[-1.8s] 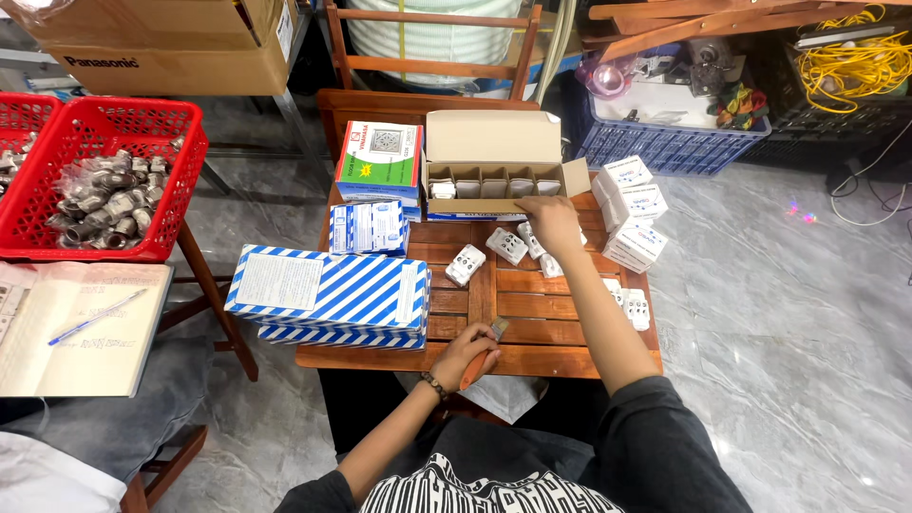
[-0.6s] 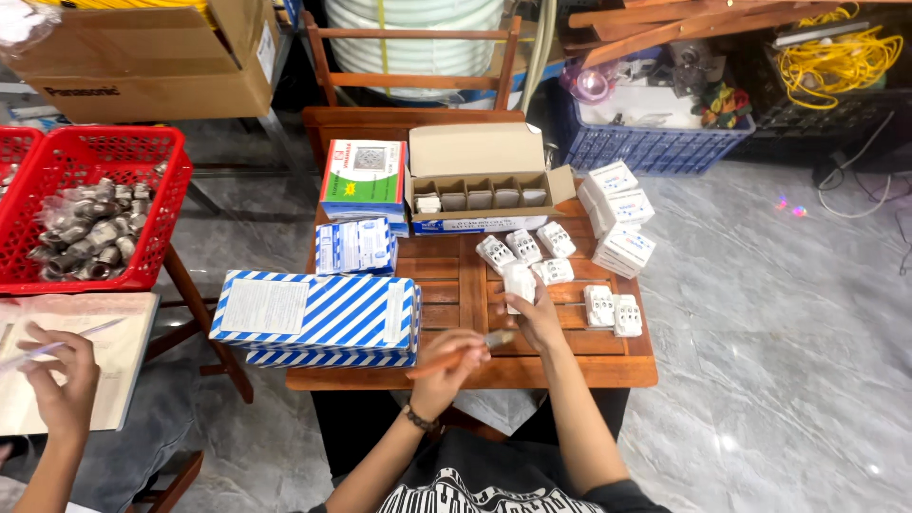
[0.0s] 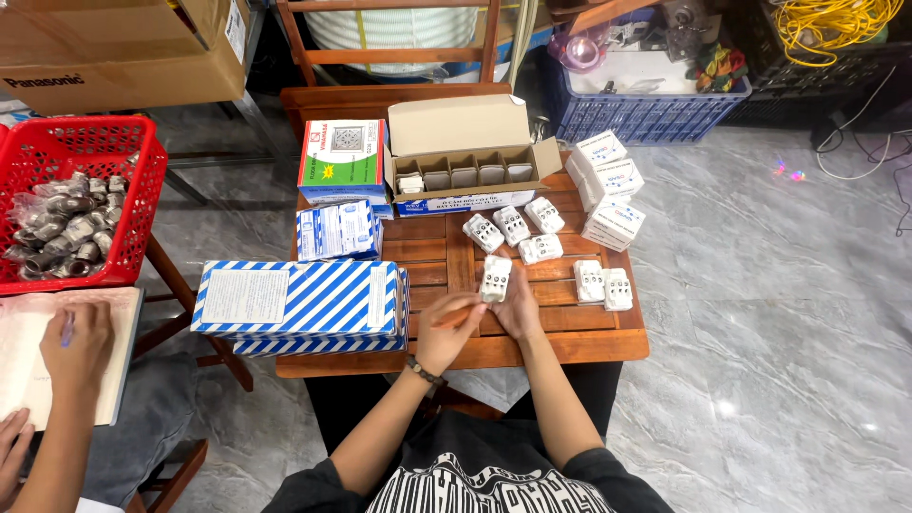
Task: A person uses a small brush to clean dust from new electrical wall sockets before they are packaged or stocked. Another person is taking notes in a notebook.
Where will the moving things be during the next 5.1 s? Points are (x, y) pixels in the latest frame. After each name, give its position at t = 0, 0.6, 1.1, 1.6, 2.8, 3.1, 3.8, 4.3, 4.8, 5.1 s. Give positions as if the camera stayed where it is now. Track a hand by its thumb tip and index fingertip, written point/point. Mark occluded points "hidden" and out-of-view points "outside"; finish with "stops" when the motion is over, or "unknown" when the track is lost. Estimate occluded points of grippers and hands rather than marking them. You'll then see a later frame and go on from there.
small brush with orange handle: (459, 316) (486, 298) (476, 316) (483, 324) (436, 256) (427, 258) (451, 350) (487, 359) (464, 323) (451, 342)
white wall socket: (494, 278) (496, 276) (501, 279) (512, 279) (501, 310) (507, 307) (521, 302) stops
left hand: (484, 302)/(483, 293) (502, 311)/(505, 291) (495, 306)/(487, 317) (515, 301)/(503, 319) (455, 232)/(462, 260) (441, 234)/(450, 263) (492, 342)/(502, 342) (504, 336)/(510, 335) (483, 302)/(490, 316) (487, 358)/(482, 377)
right hand: (528, 265)/(497, 251) (512, 286)/(503, 277) (516, 269)/(502, 265) (535, 270)/(513, 264) (522, 303)/(503, 305) (531, 291)/(506, 310) (541, 283)/(506, 289) (532, 283)/(529, 293) (546, 282)/(510, 280) (534, 283)/(509, 261)

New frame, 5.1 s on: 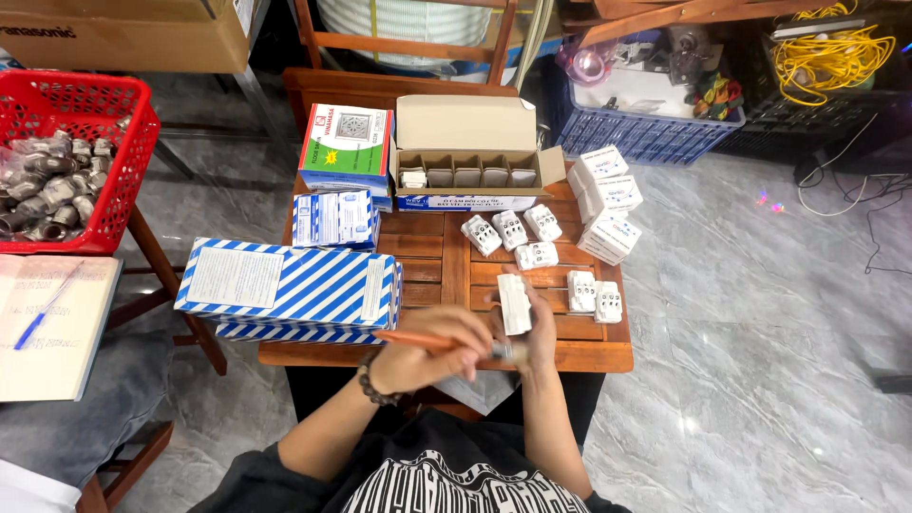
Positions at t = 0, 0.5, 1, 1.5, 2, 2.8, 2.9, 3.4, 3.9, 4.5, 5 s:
small brush with orange handle: (445, 343) (440, 306) (430, 307) (465, 332) (458, 335) (443, 330) (451, 342) (448, 332) (456, 338) (464, 373) (410, 321)
white wall socket: (514, 304) (496, 309) (500, 307) (498, 305) (501, 307) (502, 307) (503, 307) (503, 308) (508, 300) (505, 291) (508, 314)
left hand: (480, 363)/(472, 381) (453, 284)/(460, 302) (464, 283)/(455, 316) (494, 323)/(465, 361) (492, 331)/(474, 358) (467, 314)/(469, 333) (480, 325)/(467, 342) (470, 316)/(471, 335) (486, 326)/(464, 355) (470, 349)/(469, 357) (435, 311)/(444, 323)
right hand: (527, 291)/(504, 266) (514, 295)/(489, 280) (523, 296)/(501, 275) (524, 290)/(497, 276) (526, 290)/(499, 279) (527, 290)/(496, 280) (529, 290)/(495, 280) (529, 292)/(501, 278) (538, 290)/(507, 276) (540, 280)/(504, 275) (525, 292)/(491, 280)

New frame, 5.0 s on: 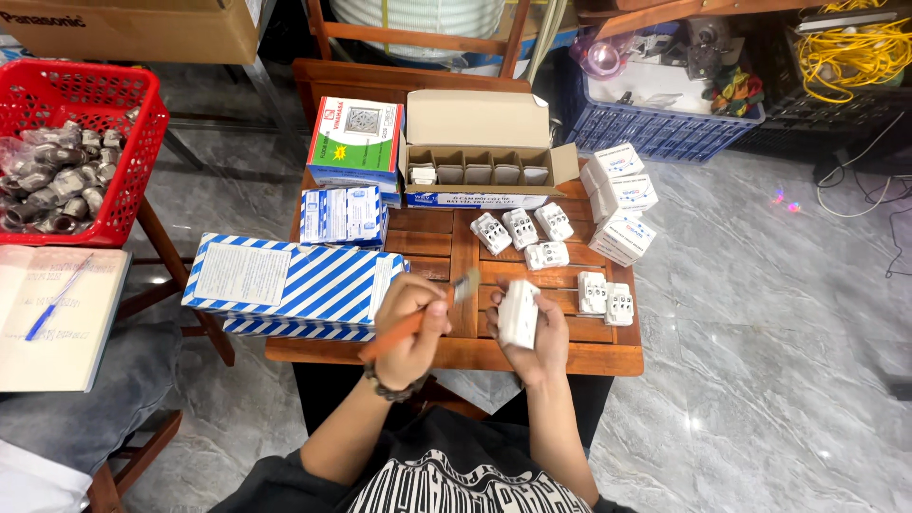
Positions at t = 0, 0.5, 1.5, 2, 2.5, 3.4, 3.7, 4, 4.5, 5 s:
small brush with orange handle: (419, 321) (477, 375) (436, 314) (438, 337) (452, 371) (462, 384) (441, 354) (437, 368) (411, 315) (421, 360)
white wall socket: (517, 313) (512, 320) (503, 319) (506, 320) (514, 309) (519, 310) (522, 309) (531, 306) (498, 324) (499, 321)
left hand: (444, 311)/(454, 323) (508, 369)/(472, 379) (457, 301)/(457, 324) (459, 313)/(456, 341) (496, 354)/(485, 367) (482, 351)/(465, 375) (469, 332)/(459, 352) (482, 350)/(478, 361) (425, 298)/(436, 316) (468, 343)/(470, 351)
right hand: (536, 291)/(501, 279) (529, 290)/(503, 300) (517, 309)/(488, 291) (533, 310)/(501, 296) (547, 303)/(509, 292) (561, 298)/(517, 286) (558, 293)/(516, 277) (571, 291)/(528, 273) (515, 296)/(486, 291) (514, 291)/(490, 295)

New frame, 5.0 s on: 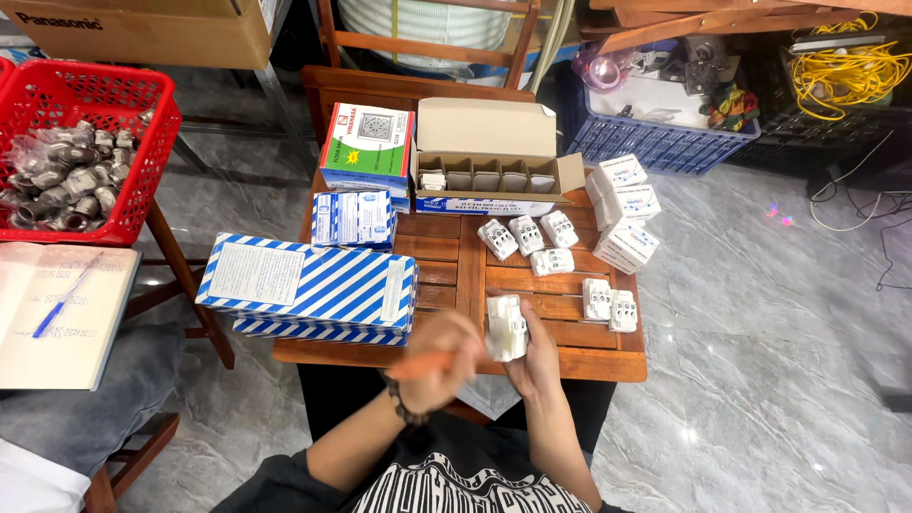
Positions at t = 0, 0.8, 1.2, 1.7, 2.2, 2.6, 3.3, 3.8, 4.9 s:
small brush with orange handle: (435, 362) (432, 354) (443, 372) (436, 359) (433, 350) (434, 337) (454, 358) (451, 350) (468, 340)
white wall socket: (506, 326) (502, 323) (515, 328) (507, 329) (513, 326) (511, 331) (515, 323) (519, 322) (564, 242)
left hand: (480, 346)/(484, 353) (445, 335)/(455, 354) (473, 344)/(474, 372) (468, 336)/(469, 360) (455, 327)/(458, 361) (460, 310)/(458, 335) (475, 333)/(469, 365) (475, 323)/(460, 351) (482, 321)/(471, 336)
right hand: (521, 296)/(497, 300) (525, 296)/(501, 282) (534, 302)/(499, 288) (528, 301)/(491, 294) (533, 302)/(499, 291) (535, 304)/(496, 289) (538, 306)/(505, 285) (544, 302)/(511, 281) (587, 229)/(580, 215)

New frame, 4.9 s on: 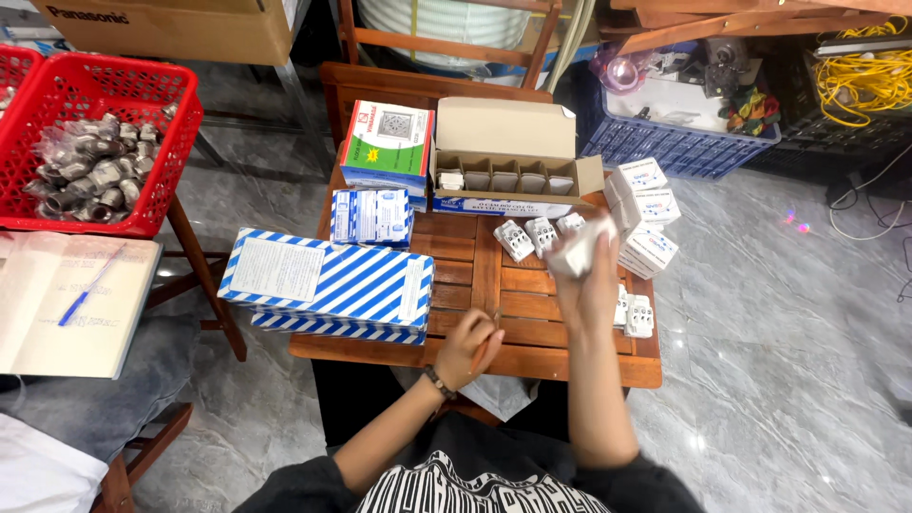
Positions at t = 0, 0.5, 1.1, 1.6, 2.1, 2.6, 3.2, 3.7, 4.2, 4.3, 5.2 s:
small brush with orange handle: (484, 343) (490, 354) (488, 352) (491, 350) (486, 354) (482, 352) (473, 338) (471, 320) (461, 332) (517, 387) (467, 345)
white wall socket: (584, 248) (481, 125) (460, 153) (456, 165) stops
white wall socket: (513, 239) (513, 239) (513, 239) (513, 239) (513, 239) (513, 244) (549, 275) (534, 311) (523, 314) (518, 303) (538, 315)
left hand: (499, 325)/(488, 339) (504, 351)/(498, 346) (505, 345)/(499, 346) (507, 343)/(500, 345) (504, 347)/(499, 347) (499, 342)/(491, 349) (490, 330)/(492, 312) (507, 307)/(508, 310) (484, 302)/(486, 312) (533, 345)/(527, 350) (508, 330)/(504, 347)
right hand: (607, 236)/(600, 221) (464, 129)/(490, 105) (448, 157)/(474, 138) (458, 170)/(461, 150) (535, 154)/(530, 142) (493, 252)/(525, 229) (571, 263)/(543, 249) (570, 300)/(535, 292) (563, 307)/(533, 284) (553, 303)/(528, 299) (577, 310)/(540, 288)

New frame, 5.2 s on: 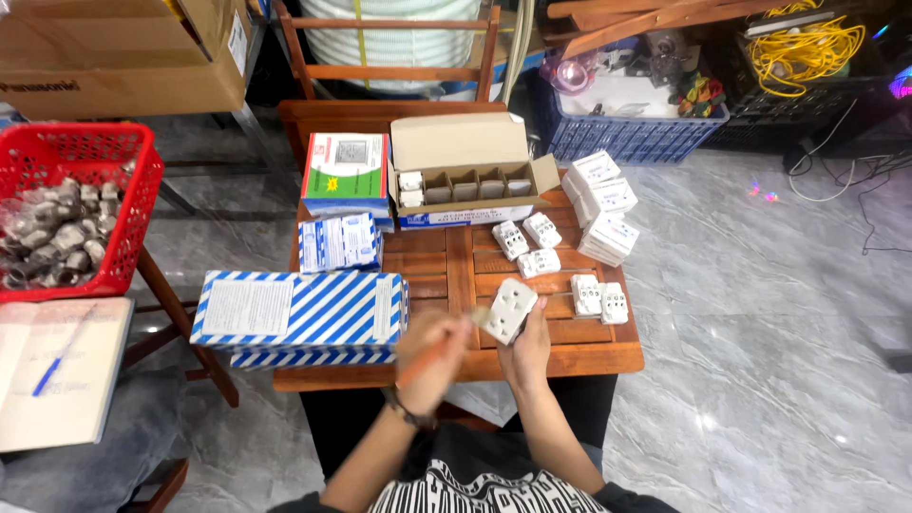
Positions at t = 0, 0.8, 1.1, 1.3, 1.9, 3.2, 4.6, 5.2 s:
small brush with orange handle: (439, 349) (404, 335) (447, 345) (444, 332) (480, 414) (446, 362) (430, 334) (457, 399)
white wall socket: (509, 311) (519, 307) (503, 321) (504, 323) (504, 325) (506, 326) (496, 345) (515, 331)
left hand: (476, 329)/(476, 345) (436, 305)/(432, 311) (480, 344)/(478, 341) (478, 315)/(476, 309) (508, 403)/(509, 397) (481, 324)/(472, 338) (468, 320)/(450, 357) (476, 365)/(480, 349)
right hand: (545, 300)/(509, 284) (563, 293)/(516, 277) (523, 294)/(494, 297) (521, 299)/(489, 300) (518, 302)/(487, 304) (526, 322)/(499, 312) (507, 358)/(490, 321) (539, 310)/(498, 315)

